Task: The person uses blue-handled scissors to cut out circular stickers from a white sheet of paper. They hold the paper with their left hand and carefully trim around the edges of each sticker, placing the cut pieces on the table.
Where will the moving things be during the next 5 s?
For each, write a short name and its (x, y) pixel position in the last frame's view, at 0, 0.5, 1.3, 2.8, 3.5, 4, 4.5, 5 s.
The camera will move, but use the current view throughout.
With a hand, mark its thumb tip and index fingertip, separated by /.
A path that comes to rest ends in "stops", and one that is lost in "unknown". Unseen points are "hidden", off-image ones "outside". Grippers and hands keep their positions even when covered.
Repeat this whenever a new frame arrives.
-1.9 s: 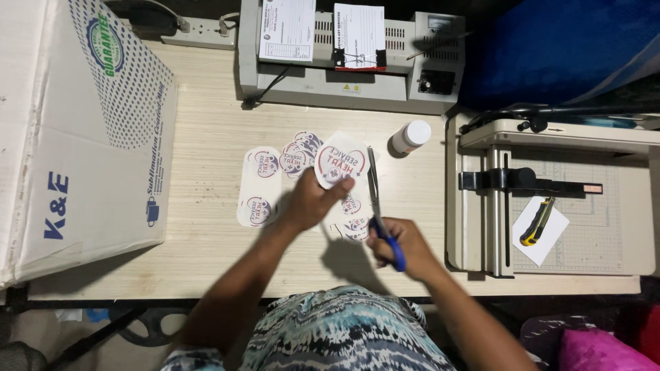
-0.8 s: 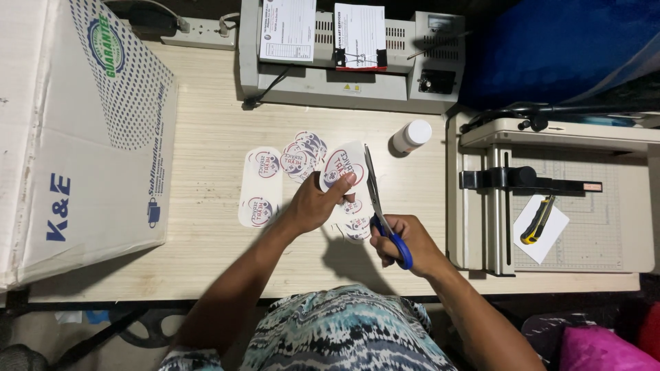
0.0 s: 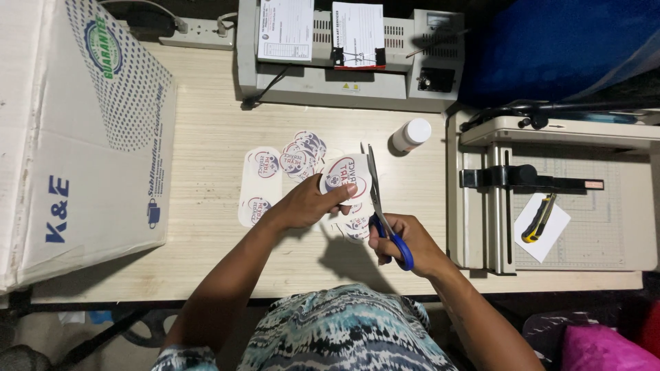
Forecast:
blue-handled scissors: (381, 214) (389, 215) (404, 222) (373, 207) (428, 190) (409, 190) (368, 218) (365, 227)
round Heart Service sticker: (345, 178) (342, 180) (341, 190) (307, 151) stops
white sheet with Heart Service sticker: (354, 207) hidden hidden (349, 210) (375, 193) (338, 170) (327, 166) (321, 162)
left hand: (354, 188)/(352, 197) (352, 193)/(346, 200) (348, 202)/(343, 211) (350, 230)/(347, 204) (350, 201)/(357, 196) (353, 185)/(356, 179) (345, 180)/(347, 177) (336, 174)/(338, 171)
right hand: (369, 241)/(374, 242) (386, 243)/(392, 246) (408, 247)/(409, 246) (374, 216)/(378, 201) (400, 205)/(406, 198) (384, 208)/(384, 205) (350, 250)/(350, 239) (347, 259)/(349, 245)

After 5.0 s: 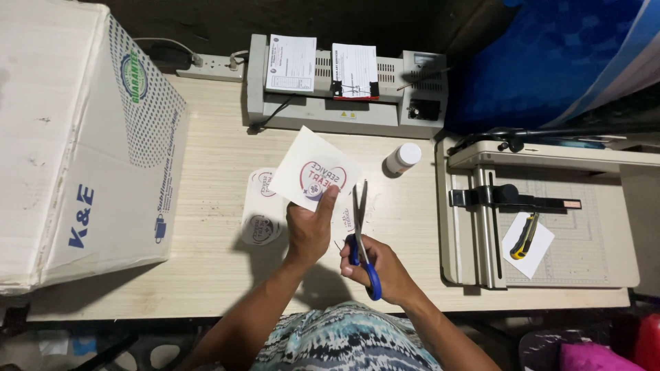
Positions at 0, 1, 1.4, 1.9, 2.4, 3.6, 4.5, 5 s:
blue-handled scissors: (359, 240) (365, 234) (376, 233) (374, 233) (364, 237) (391, 232) (364, 234) (373, 227)
white sheet with Heart Service sticker: (321, 177) (332, 186) (332, 183) (343, 171) (340, 184) (340, 186) (337, 179) (345, 186)
left hand: (333, 189)/(334, 188) (344, 201)/(345, 197) (343, 200)/(342, 193) (354, 217)/(344, 190) (346, 192)/(351, 192) (347, 199)/(347, 195) (343, 185)/(349, 195) (350, 193)/(354, 199)
right hand: (343, 269)/(344, 257) (352, 261)/(355, 263) (367, 260)/(372, 262) (362, 259)/(366, 262) (347, 262)/(352, 264) (384, 258)/(393, 262) (349, 260)/(355, 262) (358, 253)/(363, 256)

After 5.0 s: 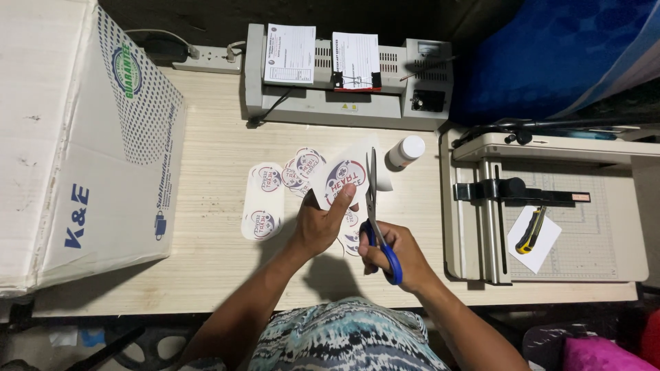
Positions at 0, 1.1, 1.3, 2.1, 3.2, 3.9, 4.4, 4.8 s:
blue-handled scissors: (374, 222) (383, 227) (368, 229) (382, 222) (392, 225) (369, 225) (379, 225) (391, 227)
left hand: (350, 188)/(355, 194) (354, 199)/(360, 189) (347, 182)/(357, 191) (355, 192)/(362, 201) (350, 199)/(356, 203) (351, 188)/(353, 207) stops
right hand: (359, 249)/(364, 252) (372, 255)/(382, 259) (355, 258)/(362, 260) (371, 251)/(376, 254) (385, 254)/(392, 257) (353, 253)/(358, 253) (372, 254)/(378, 256) (387, 257)/(397, 260)

